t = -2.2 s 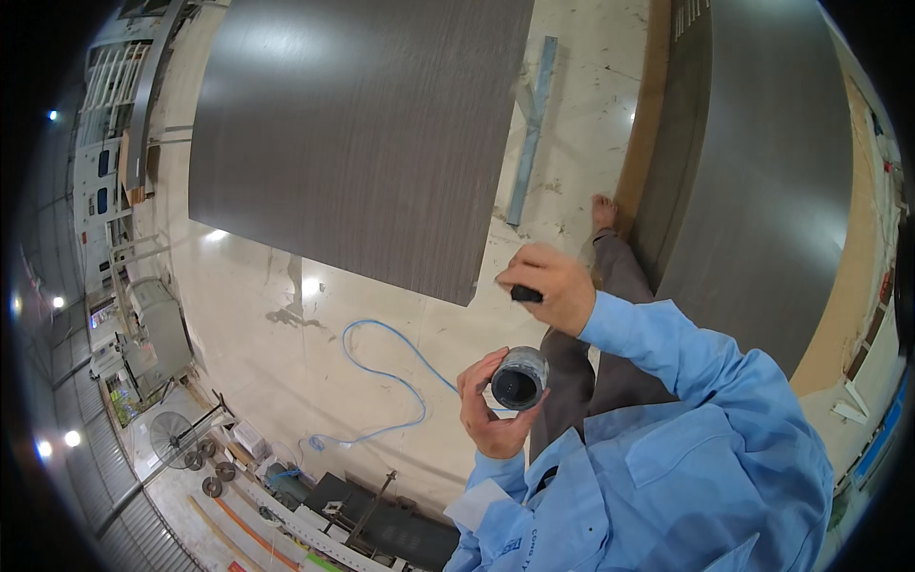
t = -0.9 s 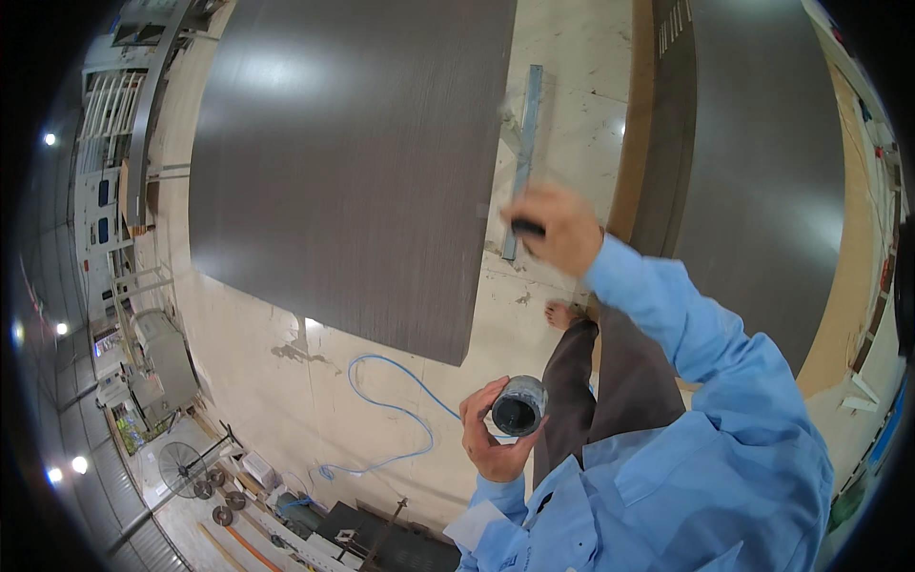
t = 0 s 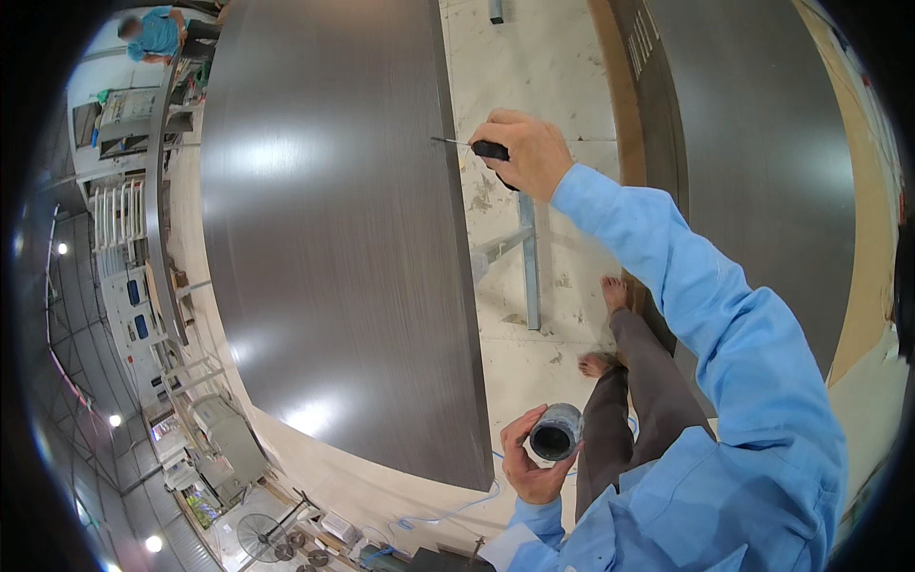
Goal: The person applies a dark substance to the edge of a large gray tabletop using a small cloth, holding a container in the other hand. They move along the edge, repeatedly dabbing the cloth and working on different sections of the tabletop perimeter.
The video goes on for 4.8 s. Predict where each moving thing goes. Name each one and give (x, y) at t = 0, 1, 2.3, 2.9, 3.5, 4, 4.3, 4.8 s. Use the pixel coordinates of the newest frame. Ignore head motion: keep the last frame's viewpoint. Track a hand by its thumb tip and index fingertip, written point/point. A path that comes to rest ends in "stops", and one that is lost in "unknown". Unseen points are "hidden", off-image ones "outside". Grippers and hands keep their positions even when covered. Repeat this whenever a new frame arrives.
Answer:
small jar of dark paint: (555, 433) (558, 253) (577, 152) (576, 150) (568, 186) (557, 149) (565, 109) (564, 81)
black cloth: (490, 150) (499, 79) (493, 55) (499, 67) (506, 93) outside outside outside
thin touch-up brush: (455, 142) (459, 75) (449, 61) (456, 67) (468, 99) outside outside outside
left hand: (580, 441)/(536, 414) (581, 275)/(532, 227) (606, 173)/(547, 129) (607, 171)/(544, 126) (597, 207)/(538, 161) (589, 168)/(529, 125) (597, 128)/(534, 87) (598, 99)/(531, 62)
right hand: (486, 165)/(482, 155) (489, 79)/(474, 71) (473, 59)/(464, 48) (487, 82)/(476, 63) (495, 97)/(483, 90) (481, 7)/outside outside outside

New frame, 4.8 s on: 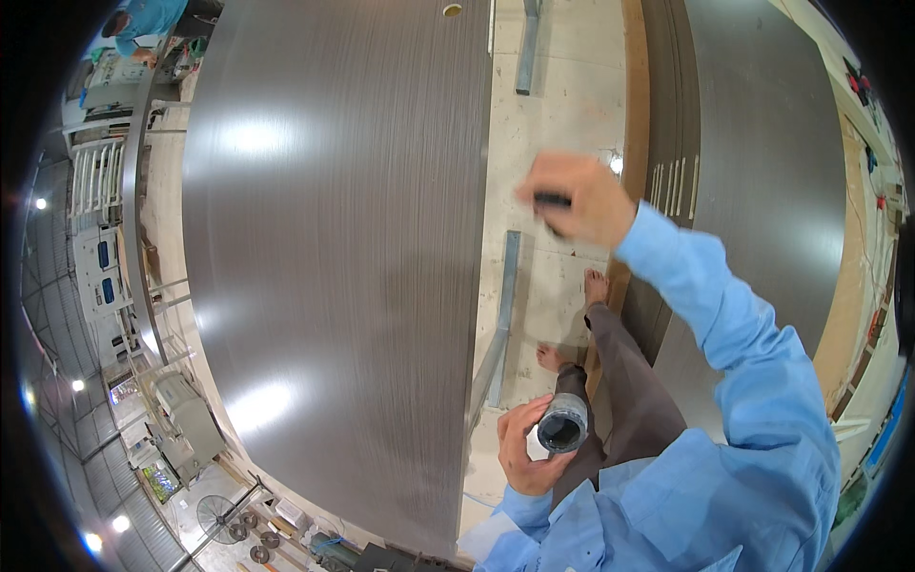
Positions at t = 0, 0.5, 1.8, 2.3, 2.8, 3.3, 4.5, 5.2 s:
small jar of dark paint: (562, 425) (573, 412) (584, 392) (580, 390) (563, 411) (508, 460) (525, 470) (527, 475)
black cloth: (552, 200) (537, 215) (535, 26) (545, 46) (563, 188) (531, 323) (535, 298) (529, 332)
thin touch-up brush: (505, 194) (493, 214) (507, 14) (509, 37) (512, 167) (482, 306) (494, 283) (488, 310)
left hand: (582, 435)/(544, 407) (593, 423)/(555, 393) (605, 403)/(567, 372) (602, 400)/(563, 372) (583, 422)/(543, 400) (528, 465)/(487, 452) (540, 477)/(505, 463) (543, 481)/(508, 469)
right hand: (527, 209)/(525, 194) (525, 203)/(523, 195) (532, 40)/(527, 30) (538, 48)/(529, 38) (555, 201)/(535, 187) (527, 304)/(500, 308) (531, 296)/(504, 293) (527, 342)/(504, 335)

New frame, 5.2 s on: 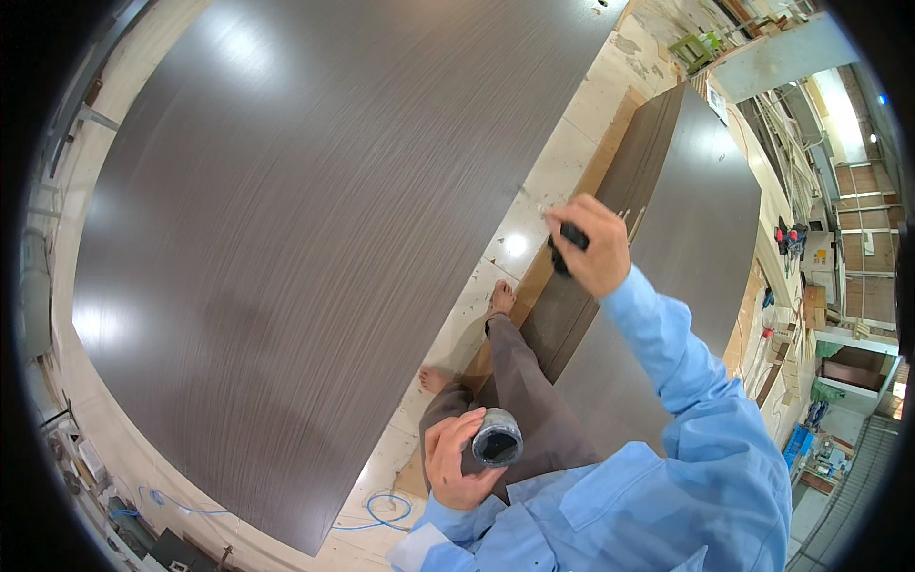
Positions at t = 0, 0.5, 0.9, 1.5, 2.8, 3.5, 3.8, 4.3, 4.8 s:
small jar of dark paint: (496, 439) (495, 458) (507, 443) (496, 475) outside (277, 533) (234, 442) (213, 337) (219, 338)
black cloth: (570, 237) (556, 249) (549, 263) (498, 367) (423, 503) (409, 478) (451, 504) (428, 536) (363, 553)
thin touch-up brush: (536, 203) (519, 217) (512, 232) (456, 355) (387, 505) (408, 444) (467, 479) (451, 517) (393, 546)
left hand: (508, 454)/(478, 424) (508, 467)/(479, 441) (519, 457)/(488, 428) (508, 475)/(471, 460) (378, 571)/(330, 569) (303, 524)/(264, 511) (260, 443)/(223, 421) (232, 343)/(201, 316) (243, 353)/(206, 308)
right hand: (553, 255)/(545, 231) (538, 258)/(532, 243) (537, 265)/(528, 245) (500, 358)/(480, 354) (416, 504)/(407, 500) (395, 455)/(407, 454) (447, 481)/(457, 483) (435, 518)/(442, 520) (374, 540)/(379, 542)

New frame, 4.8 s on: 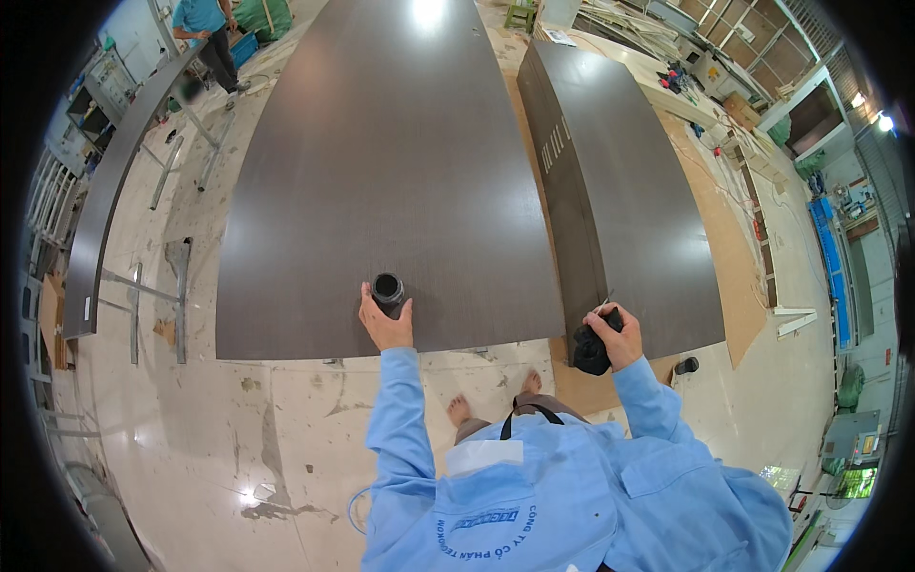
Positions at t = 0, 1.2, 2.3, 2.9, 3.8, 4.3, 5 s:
black cloth: (595, 346) (499, 282) (504, 288) (500, 283) (507, 300) stops
thin touch-up brush: (603, 305) (637, 341) (642, 347) (648, 343) (656, 343) (662, 342) (668, 339)
left hand: (408, 301)/(362, 284) (499, 293)/(494, 273) (512, 276)/(492, 269) (507, 272)/(487, 266) (512, 286)/(494, 281) (514, 292)/(494, 288) (515, 286)/(494, 278)
right hand: (591, 316)/(595, 318) (630, 343)/(630, 347) (637, 350)/(637, 352) (643, 345)/(642, 348) (651, 346)/(651, 348) (658, 344)/(657, 347) (663, 342)/(662, 345)

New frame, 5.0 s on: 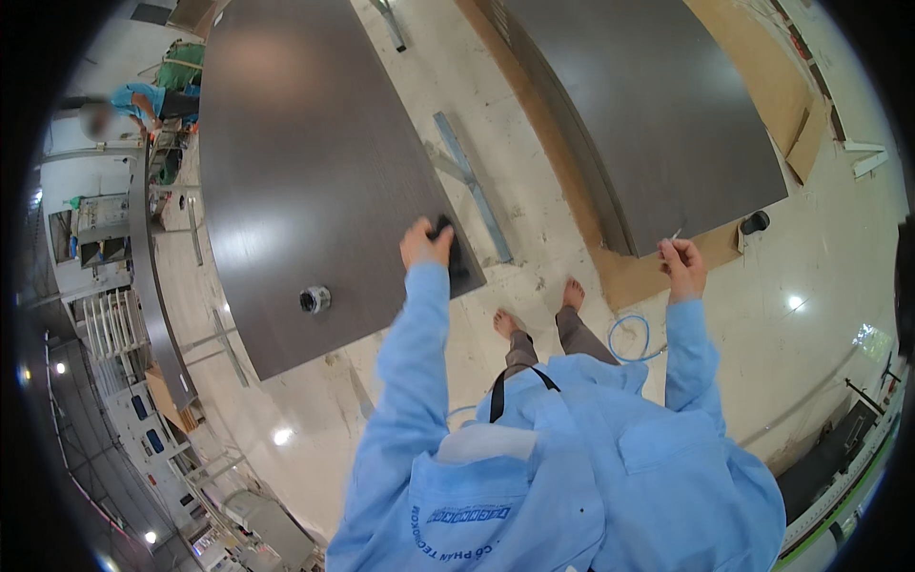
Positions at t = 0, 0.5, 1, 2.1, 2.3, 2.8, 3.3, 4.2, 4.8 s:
small jar of dark paint: (315, 300) (315, 300) (315, 300) (315, 300) (315, 300) (315, 300) (315, 300) (322, 313) (294, 428)
black cloth: (449, 246) (449, 244) (430, 205) (501, 343) (490, 332) (470, 258) (537, 265) (445, 283) (309, 355)
thin touch-up brush: (673, 237) (680, 247) (668, 237) (673, 217) (597, 212) (572, 209) (540, 206) (448, 250) (287, 331)
left hand: (449, 228)/(426, 228) (445, 219)/(424, 220) (433, 198)/(413, 199) (504, 321)/(490, 319) (486, 317)/(484, 322) (454, 274)/(473, 249) (351, 306)/(314, 317) (346, 301)/(318, 307) (320, 412)/(294, 411)
right hand: (666, 243)/(667, 246) (673, 245)/(674, 248) (660, 246)/(662, 247) (660, 227)/(662, 228) (593, 226)/(594, 226) (480, 257)/(473, 253) (536, 227)/(534, 229) (452, 263)/(450, 262) (294, 341)/(297, 342)

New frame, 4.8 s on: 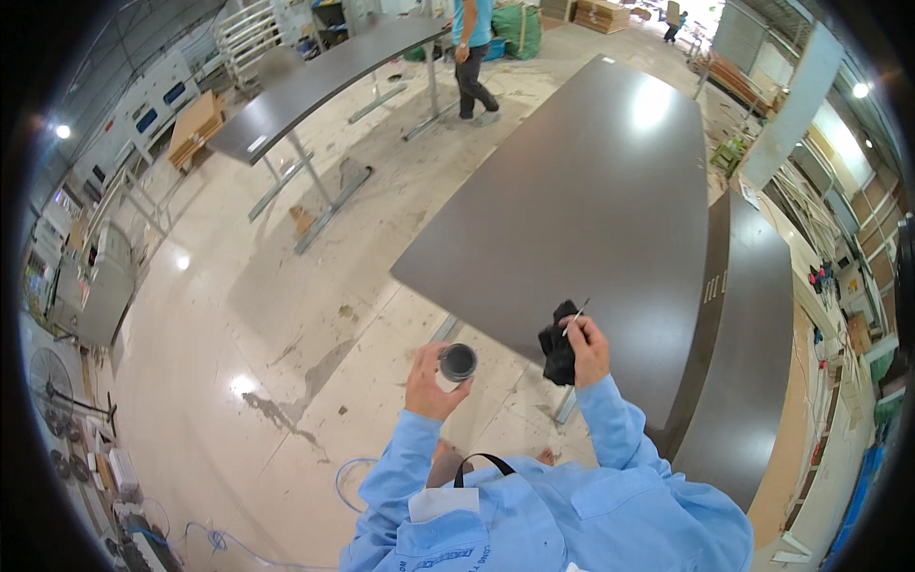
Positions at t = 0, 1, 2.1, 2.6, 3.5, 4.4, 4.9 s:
small jar of dark paint: (456, 365) (311, 214) (432, 104) (498, 71) (566, 40) (539, 18) (503, 8)
black cloth: (559, 346) (336, 206) (449, 115) (510, 83) (570, 48) (584, 45) (549, 26)
thin touch-up brush: (576, 316) (347, 183) (466, 108) (525, 81) (577, 47) (583, 40) (543, 22)
left hand: (468, 379)/(448, 349) (325, 244)/(320, 218) (428, 123)/(440, 110) (495, 86)/(502, 77) (564, 51)/(567, 46) (543, 24)/(538, 20) (507, 14)/(499, 13)
right hand: (570, 327)/(563, 328) (343, 190)/(340, 197) (458, 111)/(455, 113) (523, 80)/(520, 82) (574, 48)/(571, 49) (583, 40)/(584, 42) (545, 22)/(546, 24)

